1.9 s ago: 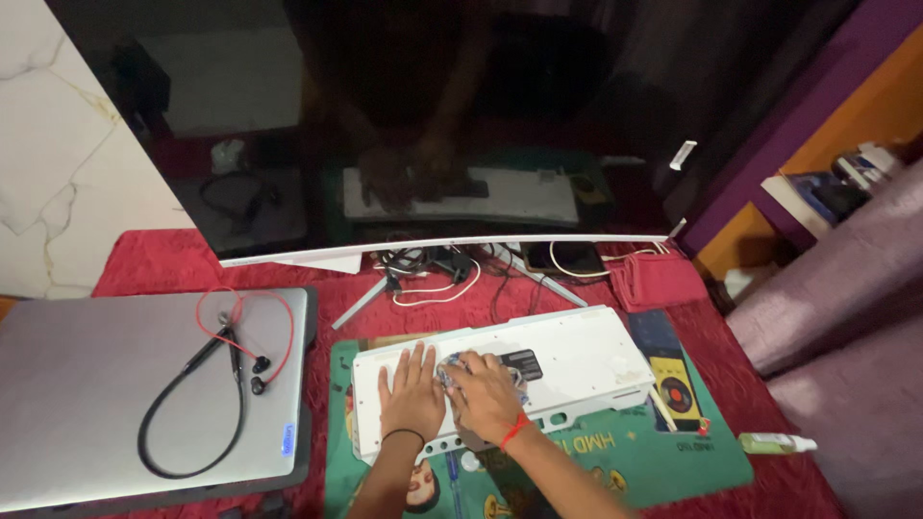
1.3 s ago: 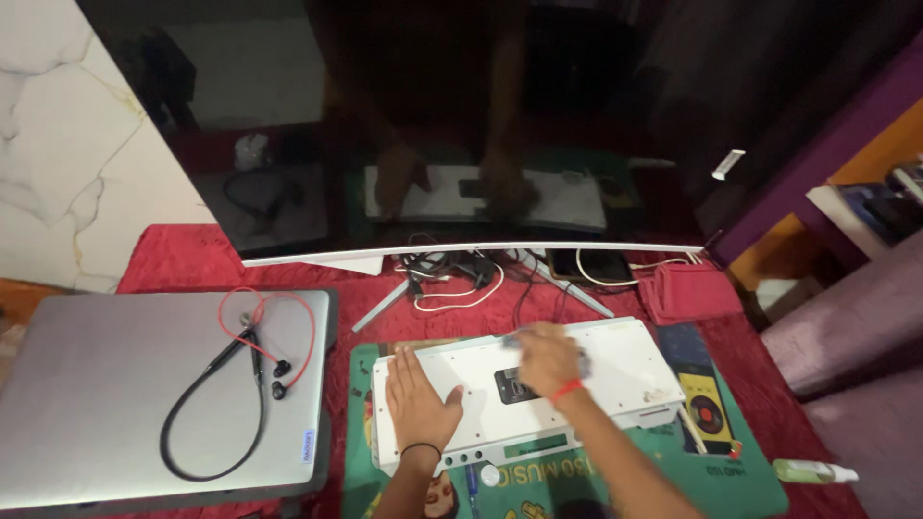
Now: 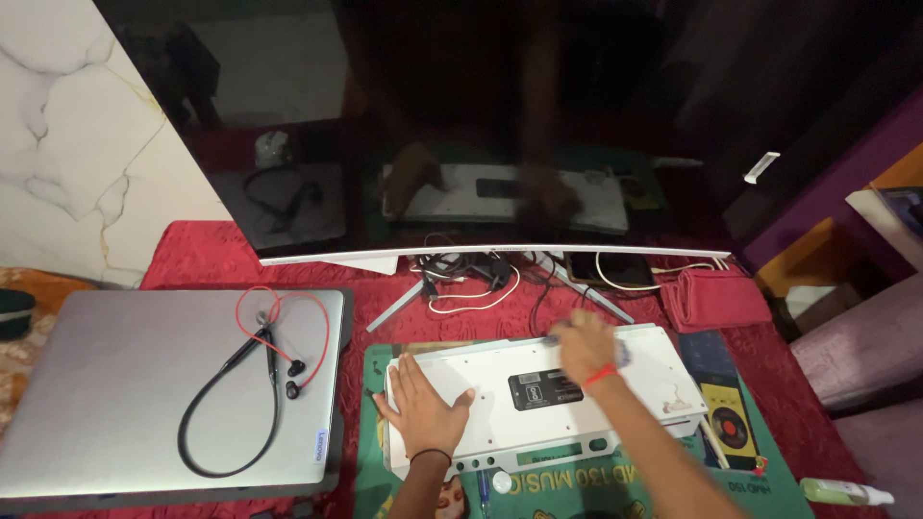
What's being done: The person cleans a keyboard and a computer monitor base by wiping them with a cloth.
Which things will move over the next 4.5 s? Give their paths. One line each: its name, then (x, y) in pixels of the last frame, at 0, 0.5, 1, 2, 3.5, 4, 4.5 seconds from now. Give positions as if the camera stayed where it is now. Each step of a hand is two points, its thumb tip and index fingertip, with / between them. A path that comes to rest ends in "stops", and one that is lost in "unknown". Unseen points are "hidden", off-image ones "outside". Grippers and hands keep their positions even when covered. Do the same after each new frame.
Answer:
blue and beige patterned cloth: (594, 346) (691, 342) (556, 346) (599, 344) (722, 431) (745, 448) (714, 414)
right hand: (565, 338)/(554, 334) (654, 323)/(645, 318) (526, 343)/(517, 342) (575, 344)/(562, 340) (707, 410)/(709, 397) (723, 409)/(716, 414) (699, 377)/(690, 382)

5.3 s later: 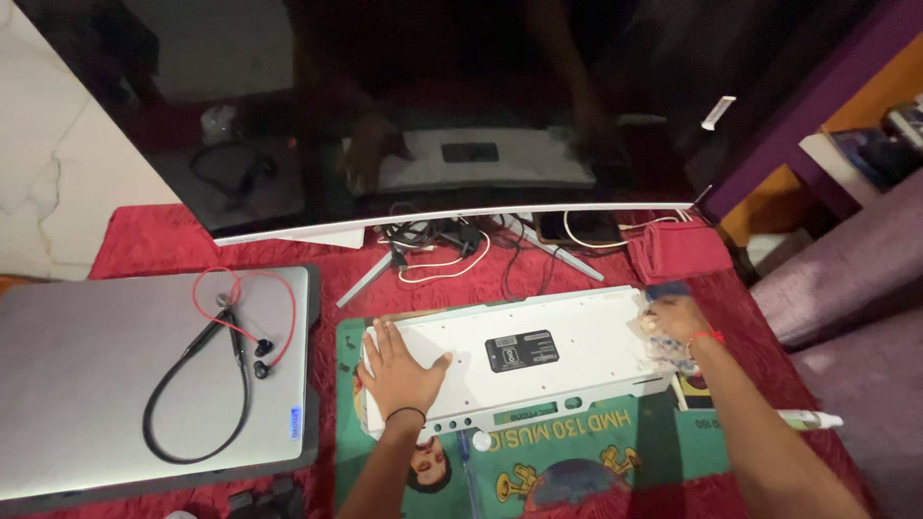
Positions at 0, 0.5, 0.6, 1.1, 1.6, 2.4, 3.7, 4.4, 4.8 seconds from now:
blue and beige patterned cloth: (660, 340) (629, 301) (606, 302) (514, 315) (457, 325) (378, 358) (563, 339) (484, 365) (503, 364)
left hand: (450, 358)/(384, 321) (448, 357)/(383, 319) (448, 358)/(383, 321) (448, 357)/(381, 322) (443, 363)/(373, 322) (325, 346)/(348, 337) (397, 359)/(391, 335) (419, 396)/(419, 380) (419, 428)/(420, 395)
right hand: (647, 301)/(641, 310) (613, 292)/(610, 284) (591, 294)/(590, 289) (482, 318)/(483, 308) (429, 332)/(422, 323) (369, 387)/(362, 382) (553, 346)/(543, 325) (496, 369)/(490, 356) (511, 366)/(505, 352)

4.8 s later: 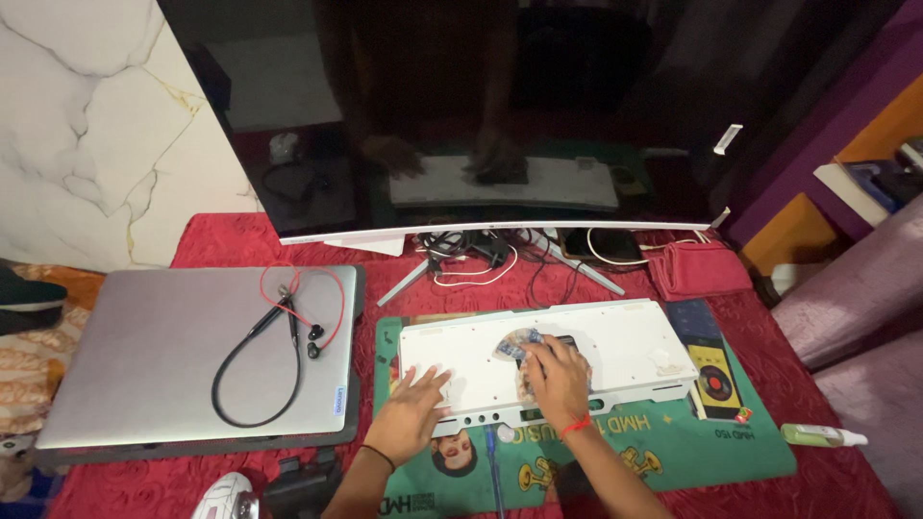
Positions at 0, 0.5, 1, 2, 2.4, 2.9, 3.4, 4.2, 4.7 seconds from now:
white keyboard: (545, 362) (550, 338) (552, 305) (538, 295) (536, 295) (538, 290) (546, 293) (530, 298) (532, 294)
blue and beige patterned cloth: (524, 356) (507, 296) (458, 281) (481, 266) (596, 236) (414, 271) (434, 285) (594, 248) (561, 257)
left hand: (445, 410)/(447, 381) (441, 335)/(428, 336) (437, 301)/(430, 308) (431, 293)/(421, 301) (433, 288)/(431, 302) (418, 283)/(431, 283) (420, 289)/(432, 290) stops
right hand: (531, 358)/(525, 346) (521, 301)/(516, 289) (458, 273)/(462, 271) (493, 281)/(490, 274) (594, 252)/(583, 239) (403, 282)/(411, 261) (444, 289)/(421, 290) (612, 254)/(598, 249) (568, 253)/(560, 260)

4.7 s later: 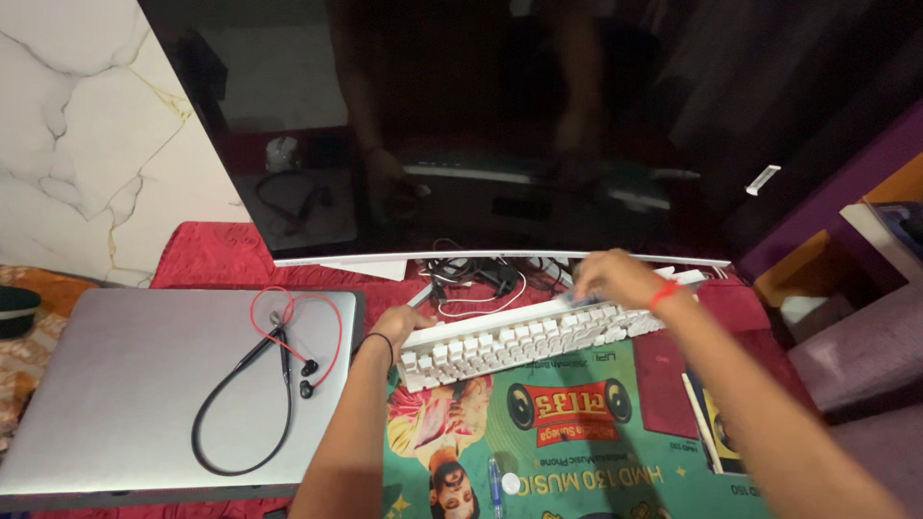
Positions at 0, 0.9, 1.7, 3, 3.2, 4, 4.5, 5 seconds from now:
white keyboard: (548, 332) (548, 331) (546, 318) (540, 320) (542, 318) (559, 332) (560, 391) (556, 393)
blue and beige patterned cloth: (583, 297) (599, 289) (711, 300) (582, 307) (574, 316) (717, 336) (704, 363) (482, 402)
left hand: (433, 319)/(435, 324) (433, 319)/(435, 327) (429, 309)/(432, 317) (434, 303)/(428, 309) (436, 302)/(430, 306) (451, 325)/(442, 328) (456, 410)/(446, 412) (447, 409)/(419, 373)
right hand: (591, 294)/(582, 300) (602, 283)/(602, 295) (723, 292)/(725, 271) (592, 308)/(584, 288) (597, 299)/(597, 284) (751, 316)/(741, 308) (739, 331)/(731, 319) (479, 415)/(473, 383)

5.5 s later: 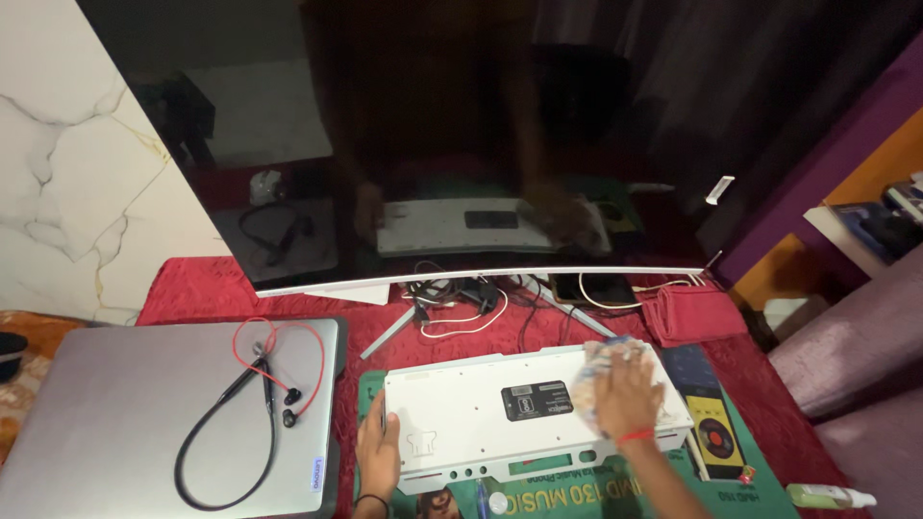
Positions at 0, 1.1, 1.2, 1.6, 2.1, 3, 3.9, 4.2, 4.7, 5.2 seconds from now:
blue and beige patterned cloth: (607, 379) (640, 367) (644, 368) (516, 410) (613, 396) (546, 428) (455, 435) (585, 423) (529, 418) (571, 409)
left hand: (392, 416)/(380, 393) (400, 400)/(382, 375) (399, 400)/(385, 375) (420, 401)/(404, 370) (421, 397)/(404, 368) (423, 398)/(407, 369) (421, 400)/(405, 373) stops
right hand: (599, 375)/(618, 350) (629, 377)/(634, 350) (629, 377)/(638, 346) (528, 444)/(511, 398) (607, 423)/(609, 384) (617, 400)/(646, 374) (440, 425)/(435, 393) (578, 373)/(581, 350) (503, 376)/(505, 349) (564, 366)/(560, 342)

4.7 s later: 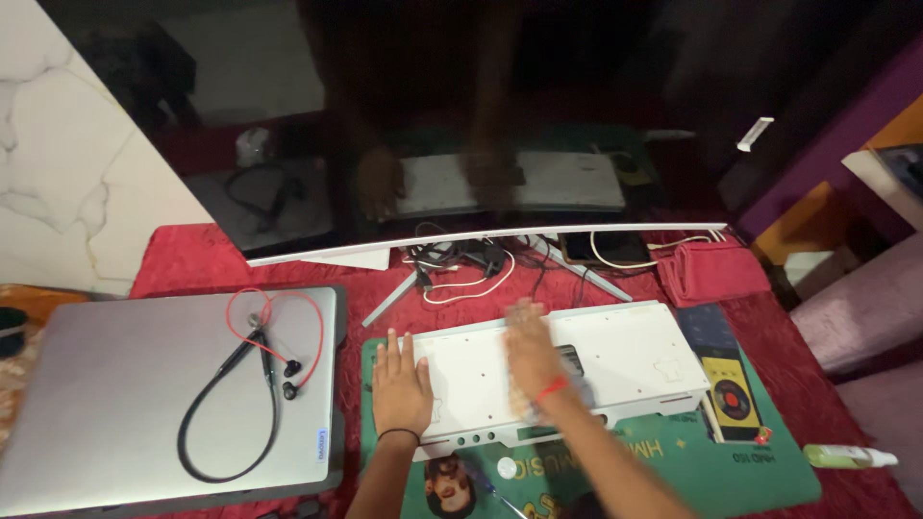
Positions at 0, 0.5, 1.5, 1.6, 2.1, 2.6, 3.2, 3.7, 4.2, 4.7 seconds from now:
blue and beige patterned cloth: (537, 375) (580, 365) (439, 398) (450, 397) (637, 366) (427, 416) (486, 382) (509, 369) (427, 431) (441, 421)
left hand: (423, 360)/(405, 334) (423, 362)/(405, 335) (371, 349)/(395, 329) (377, 348)/(400, 333) (368, 347)/(387, 333) (352, 352)/(390, 335) (358, 353)/(398, 335) (355, 356)/(394, 336) (345, 362)/(391, 334) (354, 356)/(396, 335)
right hand: (510, 334)/(512, 306) (573, 323)/(570, 298) (415, 384)/(414, 349) (431, 379)/(428, 349) (632, 332)/(650, 315) (406, 406)/(404, 371) (460, 347)/(461, 313) (491, 336)/(488, 307) (420, 411)/(399, 390) (432, 400)/(420, 368)

